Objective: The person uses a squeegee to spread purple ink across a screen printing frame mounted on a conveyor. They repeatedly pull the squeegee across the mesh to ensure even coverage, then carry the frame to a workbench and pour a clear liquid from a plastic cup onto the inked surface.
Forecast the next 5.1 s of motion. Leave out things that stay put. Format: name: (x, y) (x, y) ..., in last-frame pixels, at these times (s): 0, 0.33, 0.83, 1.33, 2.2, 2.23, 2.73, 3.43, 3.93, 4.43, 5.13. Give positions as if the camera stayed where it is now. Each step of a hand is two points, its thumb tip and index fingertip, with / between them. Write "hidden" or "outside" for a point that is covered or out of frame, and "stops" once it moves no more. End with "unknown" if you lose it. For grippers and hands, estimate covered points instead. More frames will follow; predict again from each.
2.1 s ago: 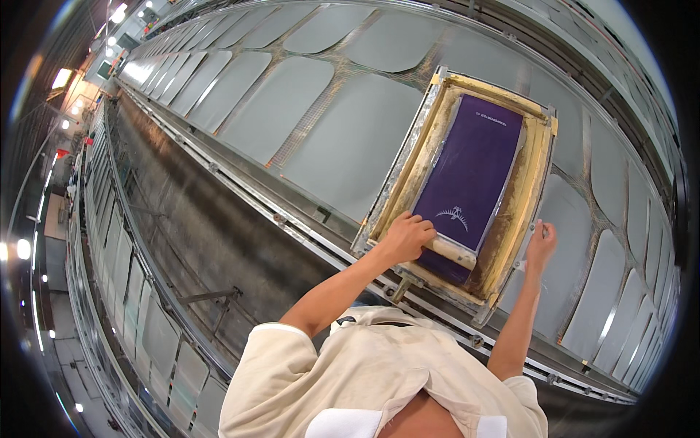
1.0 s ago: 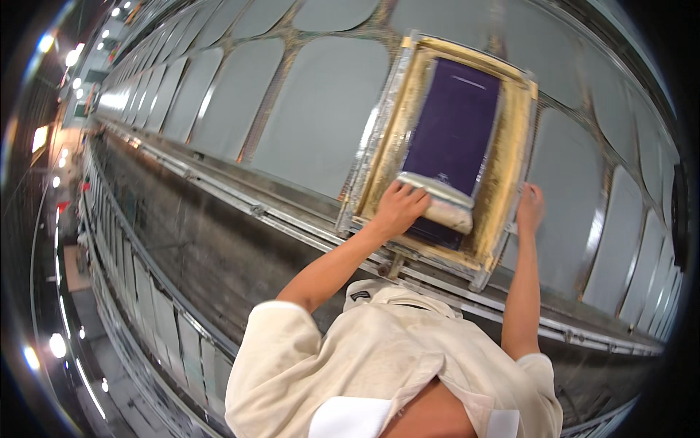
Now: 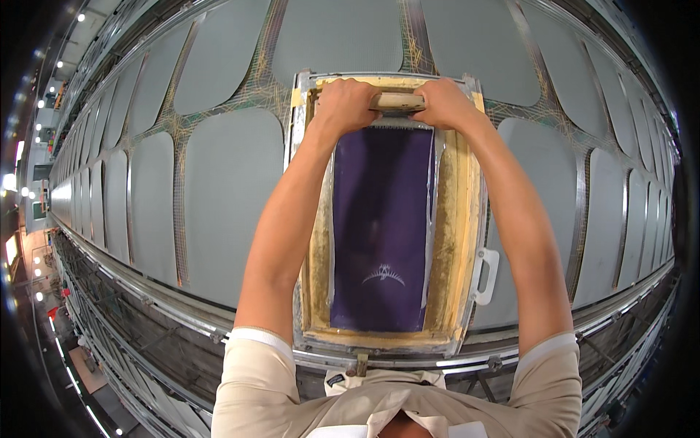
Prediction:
screen printing frame with purple mesh: (382, 217) (382, 217) (382, 217) (382, 217) (382, 217) (383, 205) (399, 192) (345, 196) (349, 205) (347, 220) (347, 220)
wooden-handled squeegee: (394, 103) (394, 221) (398, 263) (393, 93) (387, 307) (389, 306) (396, 306) (339, 340) (325, 334) (357, 114) (345, 215)
left hand: (378, 115)/(368, 104) (370, 227)/(368, 224) (370, 266)/(374, 258) (374, 104)/(367, 96) (364, 312)/(370, 303) (365, 310)/(371, 302) (372, 309)/(373, 306) (311, 340)/(316, 338) (297, 329)/(304, 326) (322, 125)/(322, 114) (322, 225)/(319, 214)
right hand: (413, 119)/(416, 106) (416, 231)/(420, 221) (420, 270)/(421, 257) (415, 112)/(417, 96) (424, 277)/(439, 250) (448, 261)/(463, 238) (499, 219)/(501, 223) (465, 225)/(468, 225) (465, 241)/(469, 243) (387, 136)/(394, 104) (378, 229)/(379, 214)

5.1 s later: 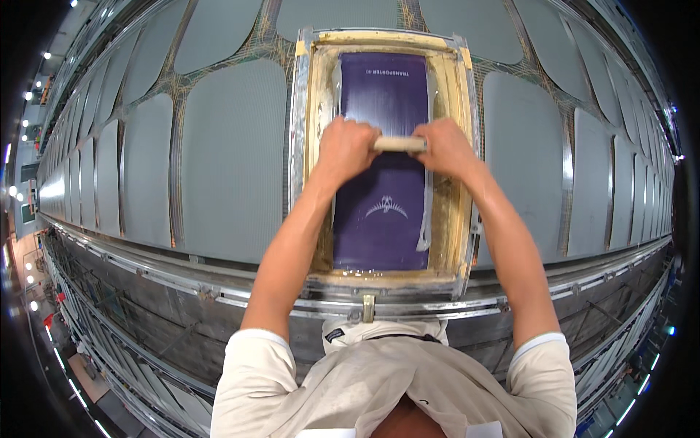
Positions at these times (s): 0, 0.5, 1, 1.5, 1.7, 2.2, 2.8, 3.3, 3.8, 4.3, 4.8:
screen printing frame with purple mesh: (382, 161) (382, 161) (382, 161) (382, 161) (382, 161) (384, 147) (318, 132) (274, 146) (262, 154) stops
wooden-handled squeegee: (394, 143) (395, 201) (389, 45) (393, 162) (395, 243) (390, 245) (309, 231) (245, 265) (232, 145) (240, 44) (238, 148)
left hand: (376, 151)/(375, 142) (369, 203)/(372, 195) (376, 55)/(369, 46) (374, 169)/(372, 163) (370, 240)/(376, 233) (368, 247)/(372, 240) (289, 242)/(290, 228) (234, 270)/(235, 260) (218, 152)/(222, 137) (227, 60)/(227, 48) (223, 157)/(222, 149)
right hand: (418, 154)/(419, 142) (420, 207)/(418, 192) (411, 57)/(411, 46) (417, 171)/(417, 158) (414, 245)/(416, 231) (477, 163)/(482, 167) (421, 146)/(426, 151) (351, 149)/(359, 151) (334, 159)/(345, 160) (256, 54)/(259, 38) (258, 155)/(258, 142)

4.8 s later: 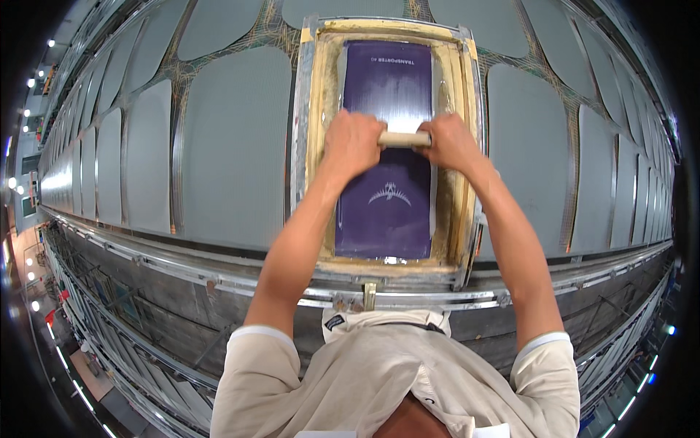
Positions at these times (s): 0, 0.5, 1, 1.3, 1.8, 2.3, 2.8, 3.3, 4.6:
screen printing frame with purple mesh: (386, 150) (386, 150) (386, 150) (386, 150) (386, 150) (414, 148) (294, 145) (283, 163) (269, 171)
wooden-handled squeegee: (399, 139) (400, 186) (400, 34) (399, 78) (404, 247) (409, 250) (268, 249) (255, 274) (256, 170)
left hand: (379, 145)/(378, 137) (374, 191)/(378, 178) (384, 43)/(381, 30) (383, 87)/(380, 77) (384, 248)/(387, 243) (387, 248)/(389, 247) (254, 260)/(255, 250) (240, 274)/(244, 265) (238, 176)/(239, 168)
right hand: (420, 150)/(421, 138) (423, 193)/(425, 180) (418, 49)/(420, 38) (419, 92)/(422, 79) (433, 245)/(439, 223) (501, 168)/(505, 174) (372, 162)/(378, 162) (359, 169)/(370, 171) (277, 177)/(279, 169)

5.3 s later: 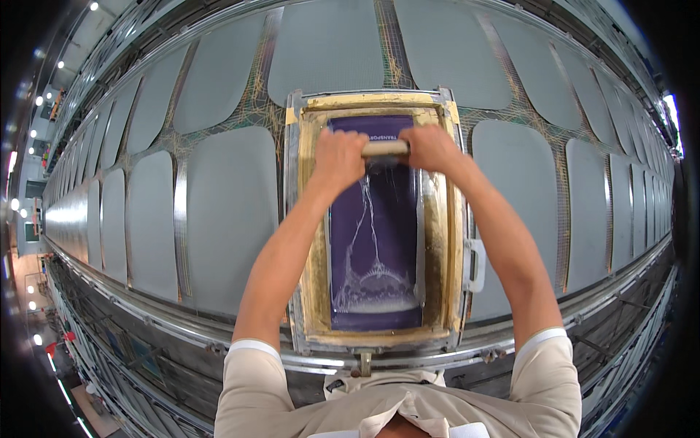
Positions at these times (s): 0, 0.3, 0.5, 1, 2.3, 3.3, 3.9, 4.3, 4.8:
screen printing frame with purple mesh: (374, 219) (374, 219) (374, 219) (374, 219) (259, 209) (262, 220) stops
wooden-handled squeegee: (383, 149) (376, 108) (377, 131) (389, 304) (247, 315) (241, 128) (249, 241) (248, 271) (249, 119)
left hand: (361, 161)/(361, 148) (363, 123)/(357, 109) (363, 143)/(358, 132) (367, 306)/(369, 297) (234, 323)/(234, 314) (230, 141)/(228, 130) (232, 246)/(232, 237) (231, 274)/(230, 267) (237, 130)/(232, 123)
right hand: (402, 161)/(406, 150) (395, 121)/(397, 108) (397, 143)/(400, 130) (406, 307)/(408, 294) (335, 217)/(344, 219) (256, 137)/(259, 116) (270, 247)/(270, 236) (268, 277)/(266, 265) (265, 127)/(273, 115)

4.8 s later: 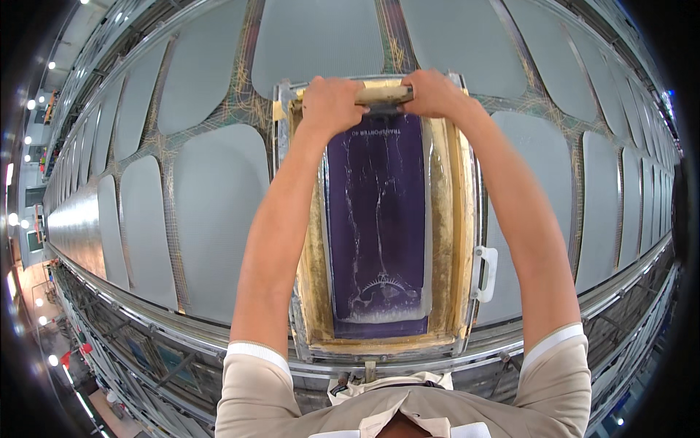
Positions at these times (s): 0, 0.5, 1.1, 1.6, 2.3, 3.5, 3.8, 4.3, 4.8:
screen printing frame with purple mesh: (377, 217) (377, 217) (382, 202) (364, 201) (263, 218) (255, 224) stops
wooden-handled squeegee: (381, 96) (395, 236) (393, 312) (368, 318) (253, 332) (237, 189) (254, 293) (234, 184) (236, 125)
left hand: (365, 109)/(355, 99) (372, 246)/(369, 241) (369, 317)/(373, 308) (338, 325)/(342, 315) (241, 332)/(241, 324) (222, 199)/(220, 192) (234, 296)/(234, 291) (219, 193)/(214, 187) (222, 139)/(217, 133)
right hand: (404, 110)/(410, 97) (419, 243)/(419, 229) (488, 212)/(495, 207) (479, 207)/(480, 210) (343, 227)/(352, 228) (255, 197)/(259, 186) (276, 301)/(272, 290) (256, 191)/(256, 177) (253, 135)/(260, 119)

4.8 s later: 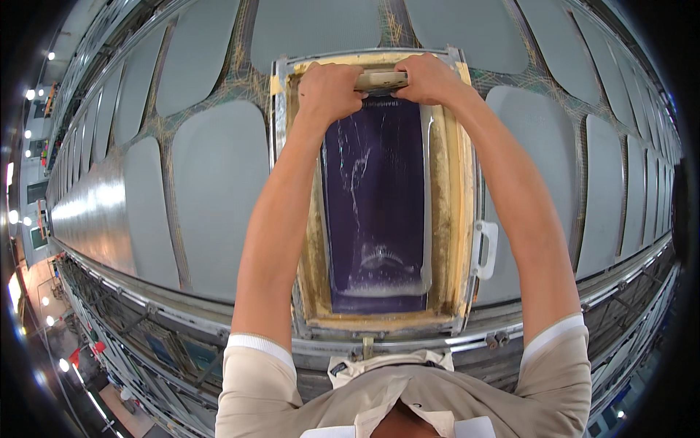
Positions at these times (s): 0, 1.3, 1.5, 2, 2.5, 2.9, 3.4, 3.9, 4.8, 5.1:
screen printing frame with purple mesh: (375, 192) (377, 174) (335, 173) (247, 193) (262, 192) (254, 199) stops
wooden-handled squeegee: (378, 81) (385, 299) (337, 293) (245, 305) (227, 215) (227, 101) (237, 174) (250, 262) (237, 168) (255, 281)
left hand: (362, 94)/(353, 86) (357, 304)/(363, 294) (316, 299)/(319, 288) (230, 309)/(233, 304) (214, 219)/(219, 212) (218, 114)/(212, 106) (224, 182)/(220, 177) (232, 265)/(231, 261) (224, 179)/(219, 170) (238, 282)/(237, 278)
right hand: (399, 96)/(403, 82) (499, 190)/(501, 193) (457, 183)/(462, 186) (323, 201)/(331, 204) (332, 208)/(346, 205) (237, 112)/(238, 89) (251, 182)/(253, 170) (268, 272)/(265, 260) (251, 177)/(254, 162) (267, 288)/(270, 275)

